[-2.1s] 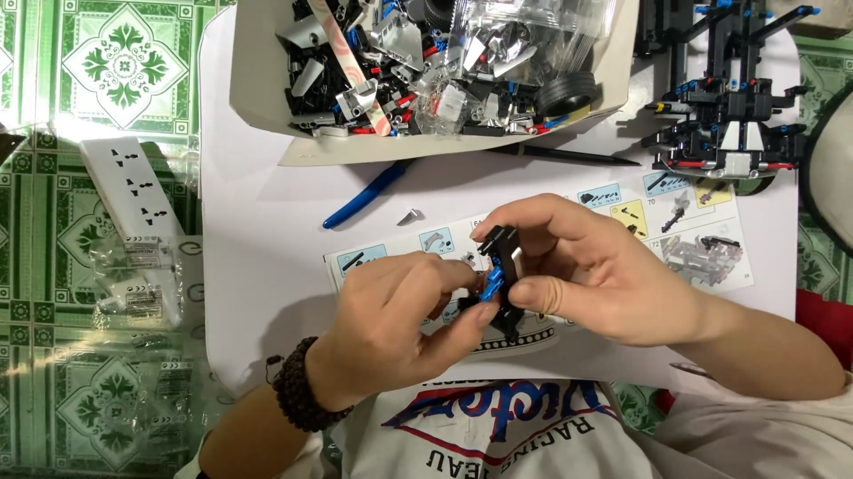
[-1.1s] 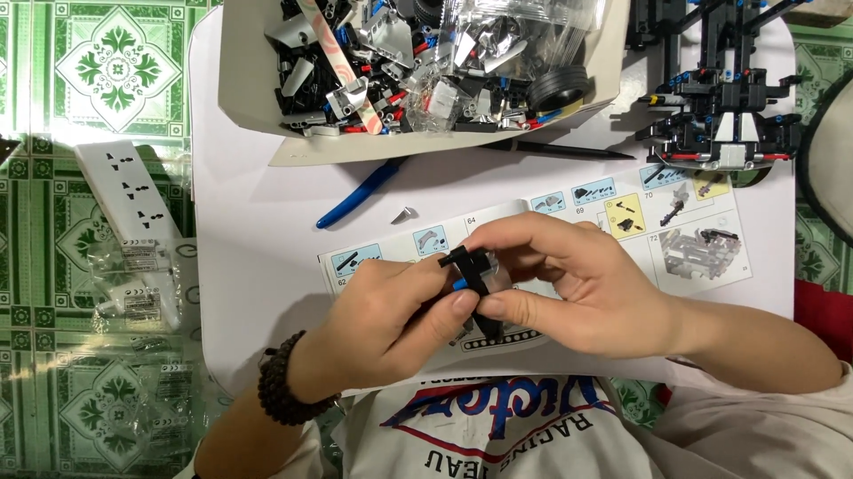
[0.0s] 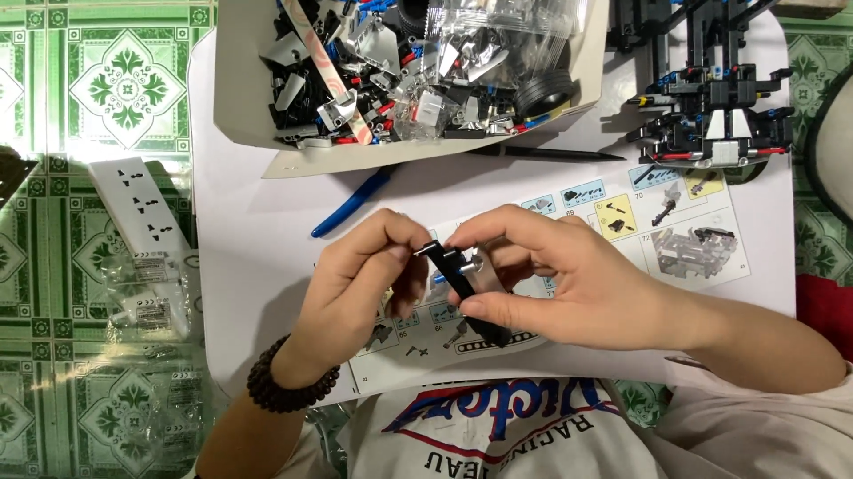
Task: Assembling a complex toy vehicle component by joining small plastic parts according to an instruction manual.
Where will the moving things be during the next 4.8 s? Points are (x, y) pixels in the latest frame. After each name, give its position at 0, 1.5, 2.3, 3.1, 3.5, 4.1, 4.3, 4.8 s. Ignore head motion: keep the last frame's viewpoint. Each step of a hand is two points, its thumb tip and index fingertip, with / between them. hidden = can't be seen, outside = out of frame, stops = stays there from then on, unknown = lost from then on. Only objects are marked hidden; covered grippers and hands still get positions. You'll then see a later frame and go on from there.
black beam subassembly with silver end: (464, 289) (448, 270) (505, 236) (508, 245) (508, 246) (508, 252) stops
left hand: (399, 246)/(423, 257) (428, 239)/(419, 263) (392, 232)/(385, 223) (412, 239)/(403, 232) (420, 243)/(418, 239) (427, 247)/(427, 247) (429, 247)/(430, 244) (431, 244)/(438, 243)
right hand: (470, 307)/(445, 245) (450, 291)/(425, 277) (501, 254)/(505, 256) (516, 268)/(542, 267) (513, 270)/(539, 271) (508, 277)/(534, 278) (508, 277)/(531, 277) (501, 277)/(524, 279)

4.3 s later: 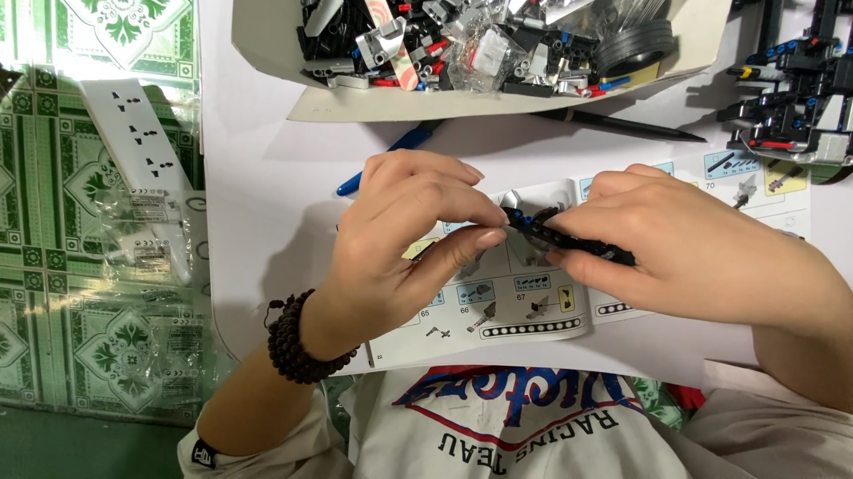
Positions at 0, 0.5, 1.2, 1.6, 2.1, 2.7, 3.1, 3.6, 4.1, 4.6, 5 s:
black beam subassembly with silver end: (560, 237) (562, 239) (560, 263) (536, 255) (535, 256) (498, 267) (481, 292) (524, 221) (525, 216) (550, 215) (563, 208)
small blue connector pin: hidden hidden hidden hidden hidden hidden (486, 252) (470, 219) (486, 249) (512, 232) (504, 244)
left hand: (493, 230)/(495, 226) (494, 226)/(502, 225) (513, 233)/(521, 244) (508, 236)/(516, 243) (490, 238)/(528, 213) (497, 255)/(489, 264) (480, 233)/(490, 227) (464, 233)/(471, 200) (483, 262)/(489, 232) (498, 251)/(483, 230) (503, 258)/(506, 234)
right hand: (560, 265)/(583, 267) (553, 266)/(575, 269) (524, 288)/(574, 288) (519, 271)/(552, 275) (527, 275)/(563, 280) (499, 286)/(525, 294) (496, 303)/(510, 290) (537, 235)/(535, 206) (543, 220)/(538, 198) (549, 224)/(544, 201) (557, 217)/(550, 189)

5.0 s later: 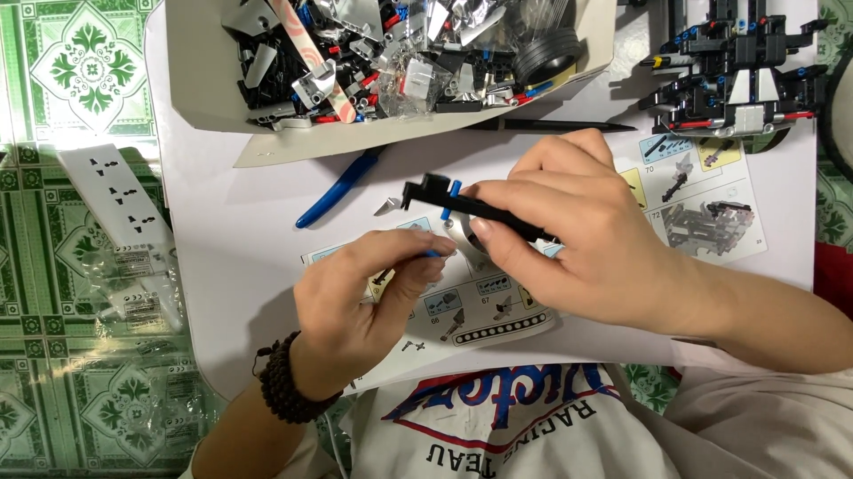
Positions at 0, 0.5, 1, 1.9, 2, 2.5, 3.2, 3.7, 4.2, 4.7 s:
black beam subassembly with silver end: (482, 213) (477, 217) (484, 280) (483, 284) (483, 284) (479, 281) (483, 279) (489, 314) (493, 298) (517, 209)
small blue connector pin: (432, 253) (428, 233) (434, 234) (441, 252) (445, 253) (434, 248) (440, 247) (450, 297) (448, 273) (490, 201)
left hand: (434, 266)/(431, 244) (419, 242)/(405, 227) (420, 240)/(420, 229) (422, 247)/(424, 239) (423, 250)/(424, 245) (416, 241)/(421, 236) (435, 260)/(414, 200) (438, 278)/(461, 241) (442, 296)/(413, 210) (451, 272)/(452, 224)
right hand: (478, 222)/(469, 197) (477, 235)/(467, 249) (481, 255)/(460, 295) (479, 266)/(446, 290) (480, 258)/(451, 288) (468, 254)/(445, 289) (473, 256)/(469, 298) (477, 304)/(439, 329) (477, 284)/(452, 316) (527, 211)/(512, 202)

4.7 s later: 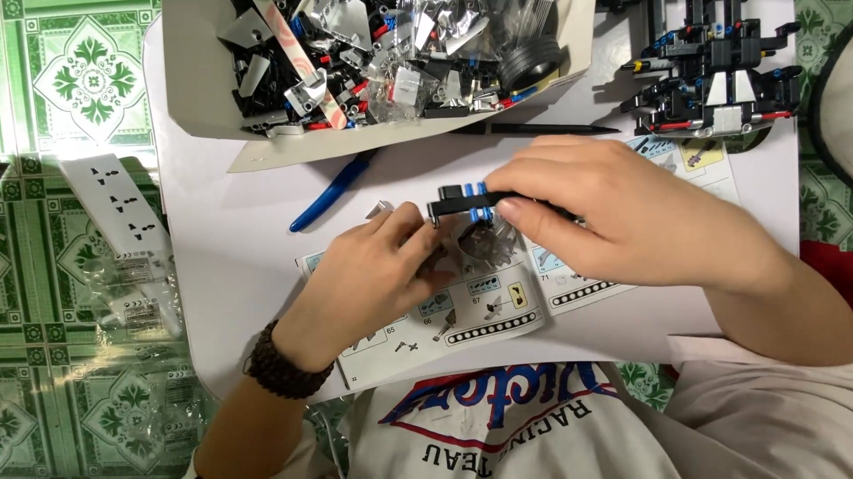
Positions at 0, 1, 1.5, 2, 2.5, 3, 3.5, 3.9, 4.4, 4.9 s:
black beam subassembly with silver end: (496, 210) (473, 274) (469, 237) (432, 224) (455, 192) (463, 172) (453, 176) (451, 183) stops
small blue connector pin: (471, 202) (462, 278) (471, 281) (415, 284) (456, 270) (448, 251) (442, 252) (439, 262) stops
curved silver panel piece: (436, 223) (431, 232) (405, 243) (338, 217) (375, 244) (400, 193) (421, 206) (414, 211) (414, 214) (417, 221)
left hand: (440, 273)/(440, 226) (409, 265)/(429, 213) (431, 250)/(435, 243) (373, 222)/(380, 215) (371, 270)/(373, 239) (395, 234)/(385, 185) (415, 238)/(412, 236) (417, 238)/(416, 240) (418, 245)/(414, 246) (423, 249)/(416, 239)
right hand: (504, 212)/(492, 204) (495, 272)/(512, 264) (487, 211)/(465, 234) (464, 254)/(420, 240) (466, 225)/(454, 99) (468, 216)/(476, 133) (459, 216)/(461, 131) (457, 223)/(466, 159) (453, 229)/(465, 169) (454, 226)/(459, 154)

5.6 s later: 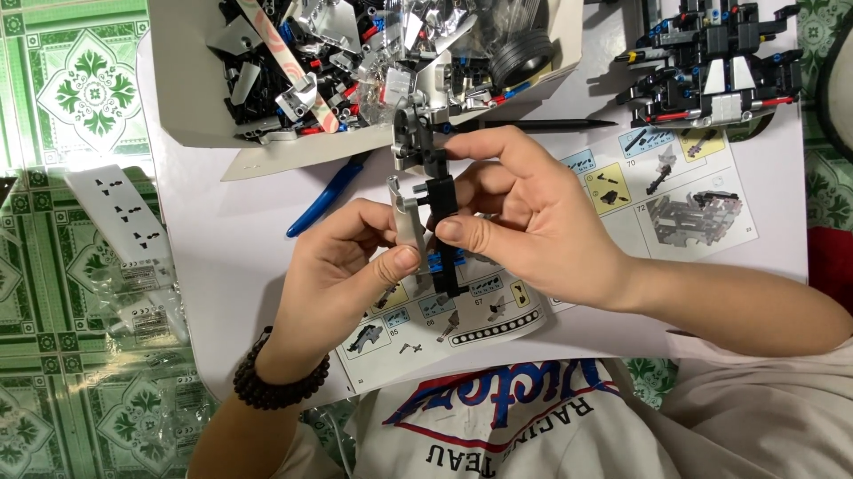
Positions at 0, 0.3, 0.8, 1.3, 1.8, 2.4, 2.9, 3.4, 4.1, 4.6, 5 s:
black beam subassembly with silver end: (439, 193) (436, 189) (427, 194) (411, 191) (413, 191) (417, 191) (419, 189) (418, 204) (417, 201) (418, 188) (407, 257)
curved silver panel piece: (407, 226) (411, 226) (417, 230) (407, 238) (405, 232) (405, 234) (402, 231) (409, 250) (406, 240) (409, 230) (413, 296)
left hand: (414, 253)/(410, 242) (426, 253)/(413, 242) (438, 256)/(406, 257) (423, 286)/(401, 269) (430, 264)/(399, 274) (415, 277)/(395, 266) (423, 268)/(408, 276) (430, 287)/(422, 293) (433, 279)/(411, 287) (381, 258)/(390, 250) (407, 312)/(414, 300)
right hand: (442, 231)/(444, 152) (442, 229)/(446, 159) (440, 230)/(437, 165) (443, 260)/(454, 264) (431, 255)/(457, 259) (450, 274)/(442, 260) (439, 269)/(452, 254) (451, 285)/(456, 274) (449, 274)/(442, 250) (452, 272)/(457, 250) (457, 324)/(436, 306)

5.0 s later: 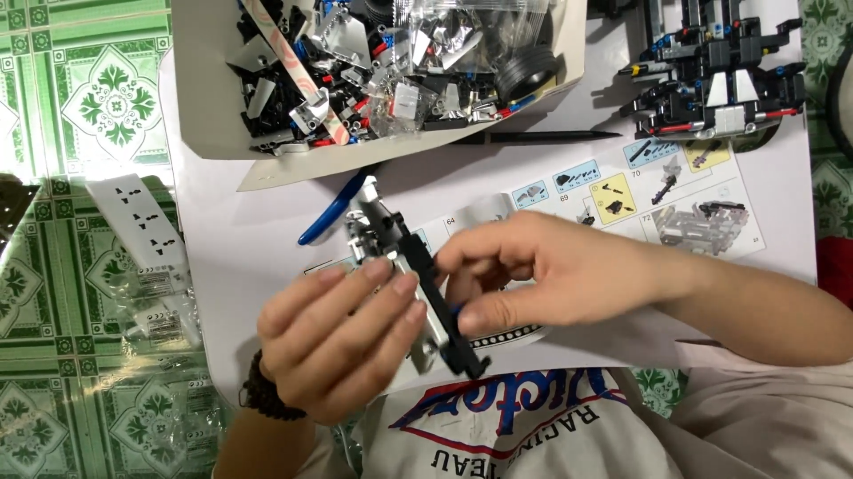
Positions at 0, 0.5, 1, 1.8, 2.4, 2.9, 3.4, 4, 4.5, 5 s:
black beam subassembly with silver end: (416, 266) (407, 286) (449, 295) (426, 314) (425, 312) (421, 302) (424, 303) (436, 301) (424, 288) (445, 282)
curved silver panel piece: (421, 303) (435, 340) (430, 319) (433, 278) (424, 275) (421, 266) (423, 264) (425, 263) (391, 249) (399, 249)
left hand: (416, 319)/(422, 307) (421, 330)/(432, 315) (409, 288)/(426, 277) (414, 286)/(426, 275) (416, 281)/(426, 262) (395, 270)/(412, 270) (396, 265)/(414, 270) (419, 270)/(423, 253) (387, 264)/(384, 221) (417, 268)/(405, 292)
right hand: (464, 331)/(443, 313) (467, 313)/(435, 293) (468, 297)/(430, 271) (461, 288)/(437, 267) (465, 291)/(432, 255) (457, 263)/(426, 239) (456, 253)/(428, 238) (461, 254)/(424, 229) (444, 264)/(431, 264) (437, 270)/(438, 251)

